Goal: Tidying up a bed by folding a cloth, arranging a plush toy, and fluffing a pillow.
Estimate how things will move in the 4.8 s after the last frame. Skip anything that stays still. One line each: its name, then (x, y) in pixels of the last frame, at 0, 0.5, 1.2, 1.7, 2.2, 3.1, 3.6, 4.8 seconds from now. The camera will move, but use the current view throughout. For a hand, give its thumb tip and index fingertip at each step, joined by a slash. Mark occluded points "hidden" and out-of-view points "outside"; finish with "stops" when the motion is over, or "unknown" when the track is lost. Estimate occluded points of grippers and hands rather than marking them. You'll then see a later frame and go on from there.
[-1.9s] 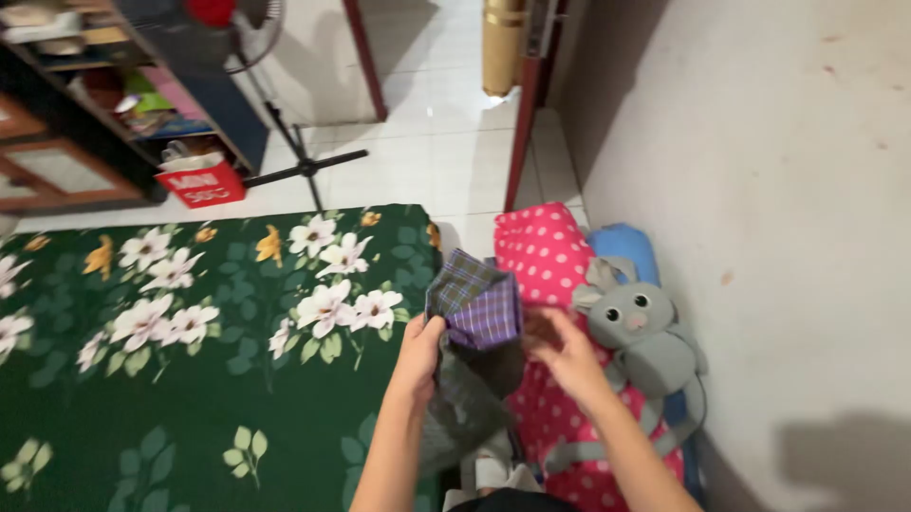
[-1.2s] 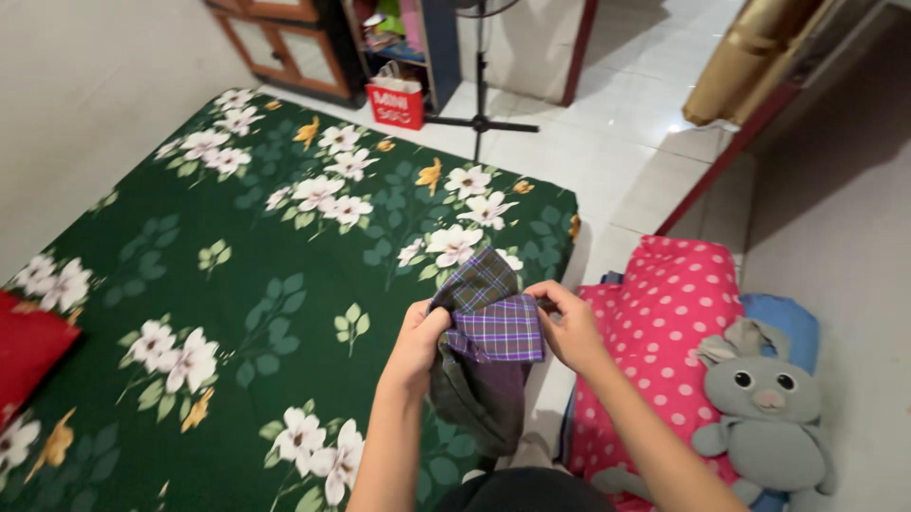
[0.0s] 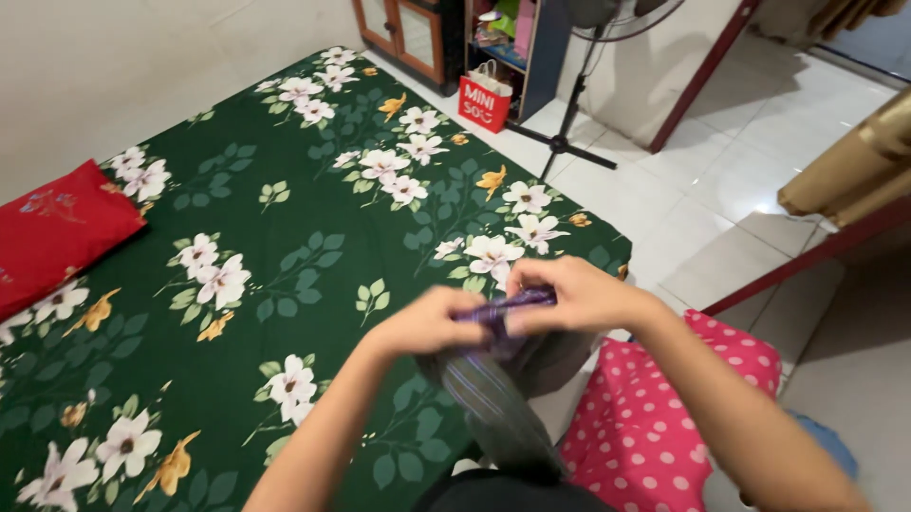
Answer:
gray and purple plaid cloth: (505, 363) (538, 325) (515, 290) (398, 314) (412, 293) (470, 317) (416, 254) (351, 320)
left hand: (483, 338)/(486, 329) (481, 382)/(487, 336) (322, 403)/(330, 397) (143, 324)/(147, 318) (97, 383)/(94, 360) (440, 224)/(444, 183) (279, 130)/(277, 114) (102, 307)/(116, 302)
right hand: (518, 315)/(518, 292) (626, 244)/(603, 233) (672, 86)/(682, 91) (612, 167)/(593, 163) (594, 123)/(580, 117) (441, 206)/(428, 190) (519, 189)/(517, 165) (465, 227)/(458, 217)

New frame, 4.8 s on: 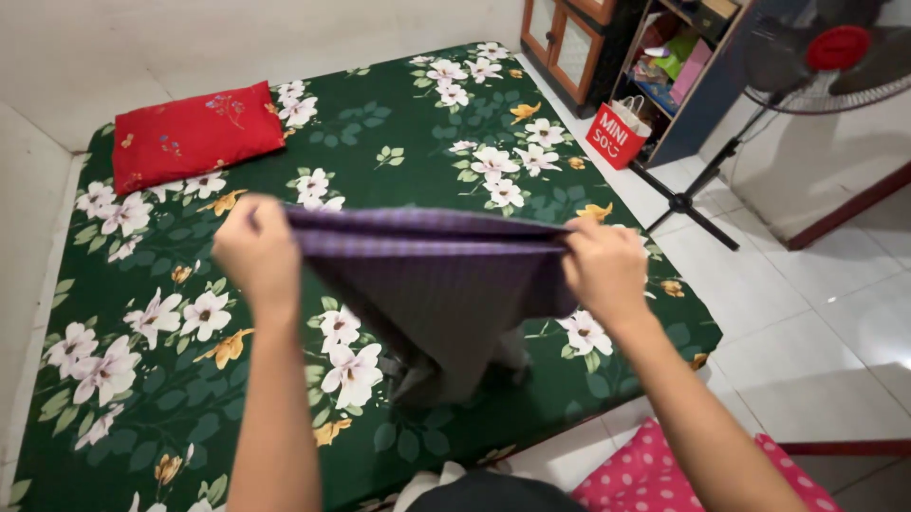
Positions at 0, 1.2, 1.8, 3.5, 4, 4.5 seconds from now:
gray and purple plaid cloth: (434, 292) (369, 407) (367, 391) (249, 390) (177, 422) (244, 417)
left hand: (264, 204)/(274, 204) (351, 370)/(353, 363) (326, 386)/(323, 374) outside unknown
right hand: (570, 250)/(568, 237) (362, 355)/(349, 354) (373, 350)/(367, 343) (449, 335)/(442, 331) (475, 288)/(461, 272) (474, 263)/(464, 257)

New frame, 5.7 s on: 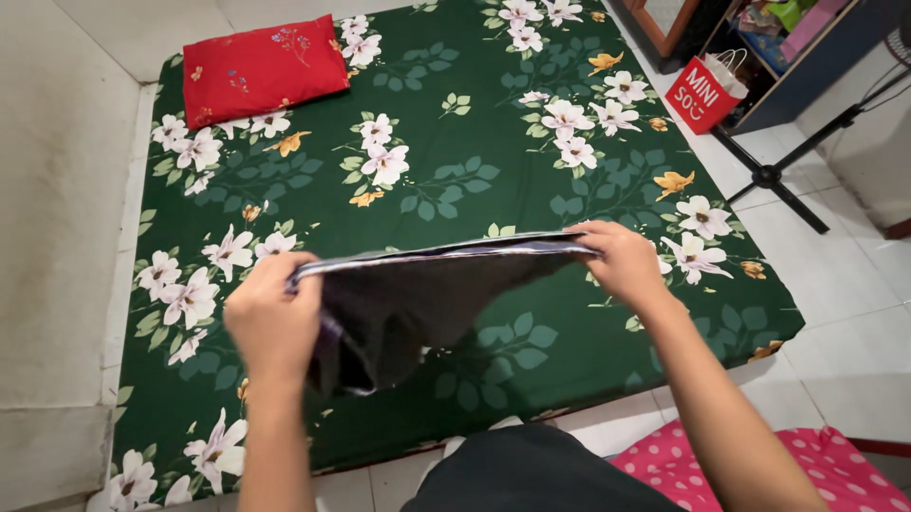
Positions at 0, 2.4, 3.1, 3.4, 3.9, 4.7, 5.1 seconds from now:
gray and purple plaid cloth: (413, 299) (437, 198) (437, 287) (435, 268) (450, 284) (469, 302) (466, 287)
left hand: (309, 265)/(310, 261) outside (163, 193)/(170, 193) (350, 162)/(334, 158) (443, 164)/(446, 150) (466, 173)/(482, 135) (464, 163)/(458, 141)

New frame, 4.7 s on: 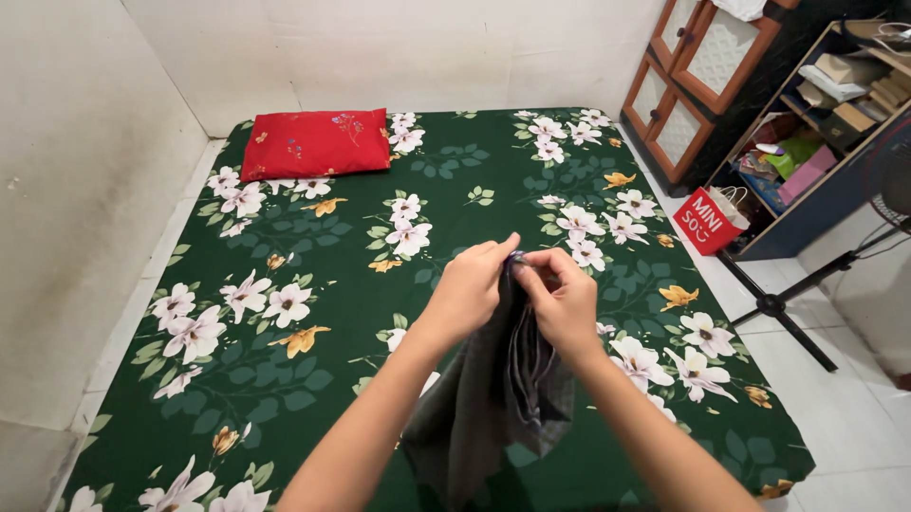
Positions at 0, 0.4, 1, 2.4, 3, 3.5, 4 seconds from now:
gray and purple plaid cloth: (491, 384) (489, 369) (521, 325) (551, 285) (609, 295) (663, 273) (630, 350)
left hand: (499, 267)/(515, 237) (499, 259)/(496, 240) (430, 341)/(422, 320) (462, 288)/(442, 285) (406, 372)/(409, 363) (401, 366)/(400, 362) (362, 298)/(371, 287)
right hand: (519, 268)/(521, 264) (516, 273)/(512, 263) (614, 181)/(623, 178) (643, 167)/(645, 168) (774, 77)/(779, 95) outside outside/(874, 250)

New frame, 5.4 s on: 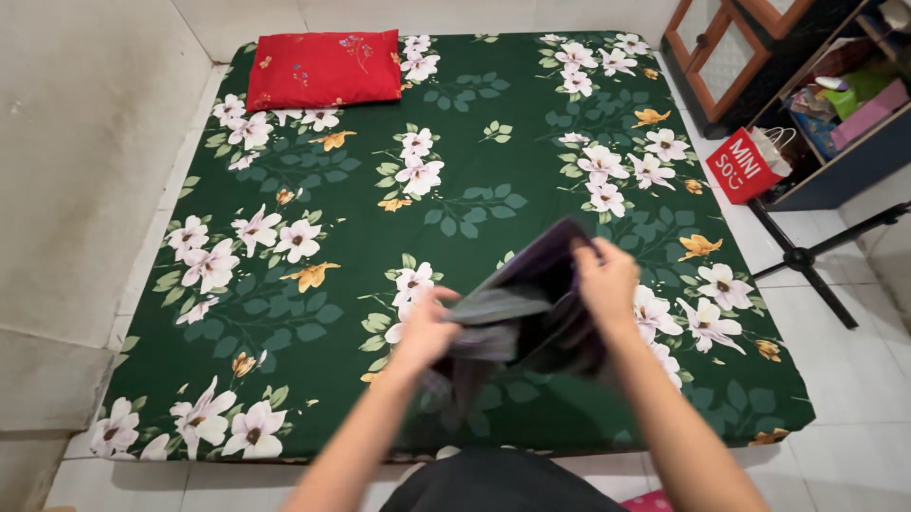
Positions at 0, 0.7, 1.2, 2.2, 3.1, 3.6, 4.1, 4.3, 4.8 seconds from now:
gray and purple plaid cloth: (515, 320) (509, 312) (500, 333) (506, 282) (523, 185) (489, 368) (484, 258) (474, 309) (469, 341)
left hand: (454, 333)/(453, 298) (484, 272)/(492, 242) (494, 264)/(520, 251) (234, 229)/(246, 222) (278, 245)/(284, 227) (277, 262)/(277, 258) (267, 256)/(273, 258) (280, 344)/(283, 342) (351, 422)/(358, 438)
right hand: (577, 242)/(578, 248) (536, 254)/(540, 257) (518, 273)/(522, 271) (818, 210)/(792, 243) (741, 297)/(730, 278) (708, 292)/(722, 286) (710, 275)/(713, 265) (671, 354)/(670, 341) (603, 403)/(624, 392)

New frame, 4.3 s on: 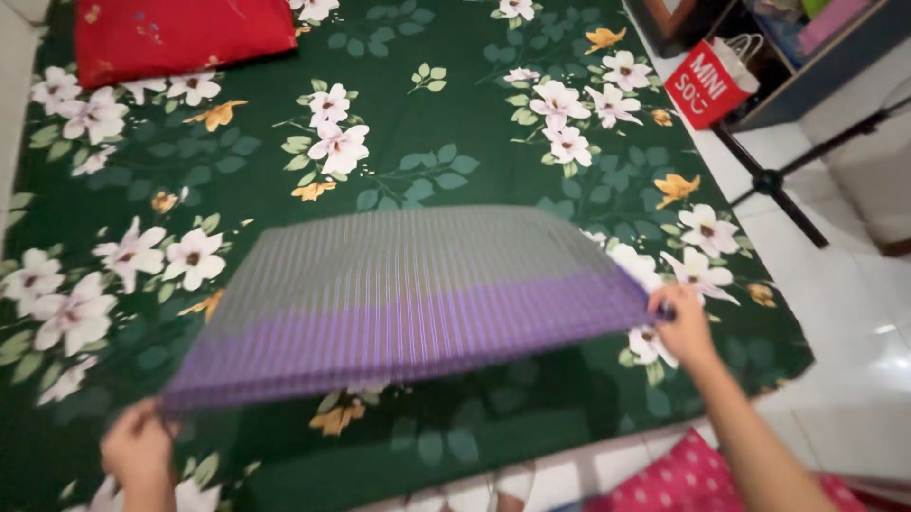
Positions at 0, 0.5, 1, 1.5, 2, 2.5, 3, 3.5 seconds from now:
gray and purple plaid cloth: (413, 299) (420, 307) (421, 290) (419, 338) (421, 330) (410, 318) (428, 308) (433, 310)
left hand: (157, 401)/(162, 396) (301, 428)/(312, 441) (329, 369)/(318, 374) unknown
right hand: (656, 321)/(655, 307) (573, 350)/(593, 333) (573, 325)/(574, 320) (582, 315)/(582, 312) (518, 292)/(513, 280) (531, 257)/(527, 255) (577, 216)/(580, 212) (543, 247)/(557, 234)

